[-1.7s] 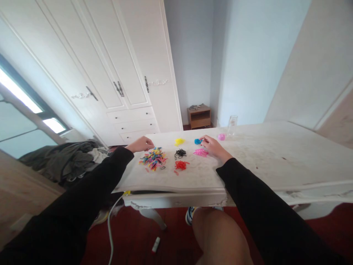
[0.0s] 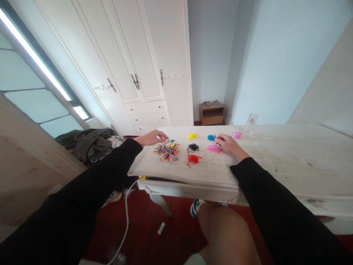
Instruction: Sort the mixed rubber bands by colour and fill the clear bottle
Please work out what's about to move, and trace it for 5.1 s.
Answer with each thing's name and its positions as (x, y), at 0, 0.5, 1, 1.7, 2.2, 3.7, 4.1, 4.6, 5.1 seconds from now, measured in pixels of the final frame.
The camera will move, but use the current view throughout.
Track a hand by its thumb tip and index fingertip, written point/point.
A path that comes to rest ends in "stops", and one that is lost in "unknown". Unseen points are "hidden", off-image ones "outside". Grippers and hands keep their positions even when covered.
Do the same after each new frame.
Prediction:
pink rubber band: hidden hidden hidden hidden hidden (200, 135) (202, 136) (201, 138) (210, 143)
left hand: (166, 140)/(168, 140) (156, 149)/(160, 144) (164, 153)/(166, 151) (166, 145)/(165, 144) (168, 138)/(169, 136) (196, 133)/(198, 136) (200, 135)/(199, 138) (202, 136)/(200, 137) (199, 133)/(195, 135)
right hand: (216, 140)/(218, 143) (217, 139)/(217, 141) (215, 135)/(216, 139) (218, 139)/(218, 141) (214, 139)/(218, 142) (200, 137)/(202, 139) (204, 138)/(205, 139) (202, 140)/(202, 142) (214, 143)/(211, 143)

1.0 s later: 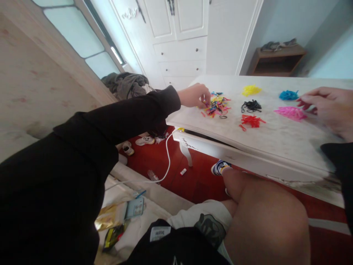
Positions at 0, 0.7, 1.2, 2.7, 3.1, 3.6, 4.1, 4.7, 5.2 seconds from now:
pink rubber band: hidden hidden hidden (273, 88) (279, 89) (277, 92) (285, 103) hidden hidden
blue rubber band: hidden hidden hidden hidden hidden (275, 91) (272, 85) (273, 89) (301, 79)
left hand: (206, 108)/(208, 107) (210, 97)/(209, 97) (217, 87)/(218, 85) (268, 82)/(269, 89) (280, 86)/(272, 92) (285, 87)/(274, 91) (279, 80)/(266, 86) (281, 84)/(269, 89) (263, 82)/(266, 83)
right hand: (298, 92)/(295, 100) (298, 101)/(298, 104) (296, 98)/(297, 105) (273, 90)/(274, 94) (280, 93)/(279, 96) (275, 96)/(274, 99) (294, 104)/(287, 104) (282, 89)/(281, 93) (295, 87)/(297, 89)

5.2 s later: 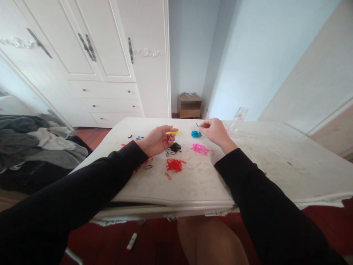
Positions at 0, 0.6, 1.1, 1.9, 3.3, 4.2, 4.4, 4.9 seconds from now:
red rubber band: hidden hidden hidden (173, 137) (179, 160) (182, 175) (182, 175) hidden
left hand: (175, 130)/(177, 130) (176, 141)/(184, 130) (178, 139)/(182, 131) (176, 133)/(179, 128) (178, 148)/(186, 133) (166, 129)/(172, 109) (164, 126)/(169, 108) (172, 134)/(176, 122)
right hand: (197, 130)/(198, 132) (177, 139)/(176, 138) (180, 138)/(180, 140) (197, 142)/(201, 142) (178, 162)/(180, 160) (174, 140)/(179, 151) (166, 158)/(173, 163) (166, 167)/(171, 169)

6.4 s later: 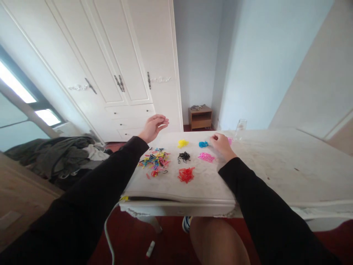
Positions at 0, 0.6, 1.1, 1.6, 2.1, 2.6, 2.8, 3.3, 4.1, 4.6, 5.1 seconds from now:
yellow rubber band: hidden hidden hidden (164, 149) (184, 144) (195, 146) (186, 141) hidden hidden hidden hidden
left hand: (165, 123)/(165, 122) (162, 159)/(160, 157) (164, 151)/(159, 152) (167, 152)/(163, 151) (187, 147)/(184, 146) (196, 149)/(194, 148) (189, 142)/(187, 142) (181, 136)/(178, 139) (155, 155)/(155, 153) (157, 163)/(156, 160) (161, 152)/(156, 151)
right hand: (212, 139)/(213, 143) (212, 142)/(212, 144) (211, 143)/(211, 145) (210, 143)/(210, 145) (199, 144)/(200, 145) (199, 144)/(200, 143) (206, 137)/(207, 137) (206, 143)/(207, 141) (207, 145)/(211, 148) stops

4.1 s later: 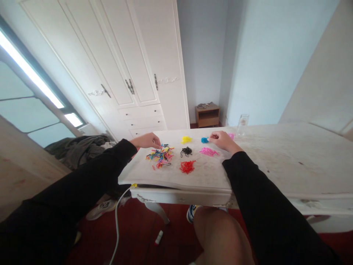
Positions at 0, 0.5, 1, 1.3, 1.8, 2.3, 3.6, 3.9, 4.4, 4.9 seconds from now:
left hand: (160, 149)/(160, 148) (161, 156)/(161, 154) (164, 146)/(160, 146) (167, 141)/(169, 140) (189, 139)/(193, 137) (193, 143)/(195, 143) (194, 141)/(194, 143) (186, 134)/(186, 135) (186, 135)/(187, 135) (195, 142)/(194, 144)
right hand: (209, 140)/(212, 142) (207, 140)/(212, 143) (207, 141)/(212, 144) (208, 141)/(212, 144) (209, 137)/(212, 140) (191, 142)/(191, 141) (196, 141)/(198, 143) (197, 137)/(197, 138) (196, 139)/(196, 140) (193, 142)/(192, 142)

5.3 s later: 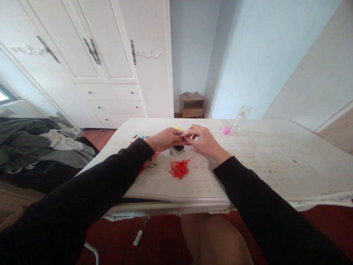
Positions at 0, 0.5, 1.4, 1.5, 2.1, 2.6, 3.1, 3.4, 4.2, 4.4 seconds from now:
blue rubber band: hidden (181, 133) (177, 132) (177, 132) (180, 133) (182, 127) (204, 128) hidden hidden hidden
left hand: (189, 141)/(189, 141) (188, 138)/(189, 139) (182, 136)/(180, 137) (179, 131)/(178, 133) (178, 131)/(184, 130) (185, 129)/(185, 128) (203, 128)/(205, 131) (205, 125)/(204, 129) (147, 144)/(149, 138) (151, 162)/(157, 150)
right hand: (186, 139)/(181, 139) (188, 137)/(185, 136) (186, 138)/(184, 139) (185, 139)/(182, 140) (184, 134)/(186, 135) (216, 123)/(215, 124) (218, 124)/(218, 126) (217, 124)/(218, 126) (207, 132)/(209, 132) (209, 131)/(210, 132)

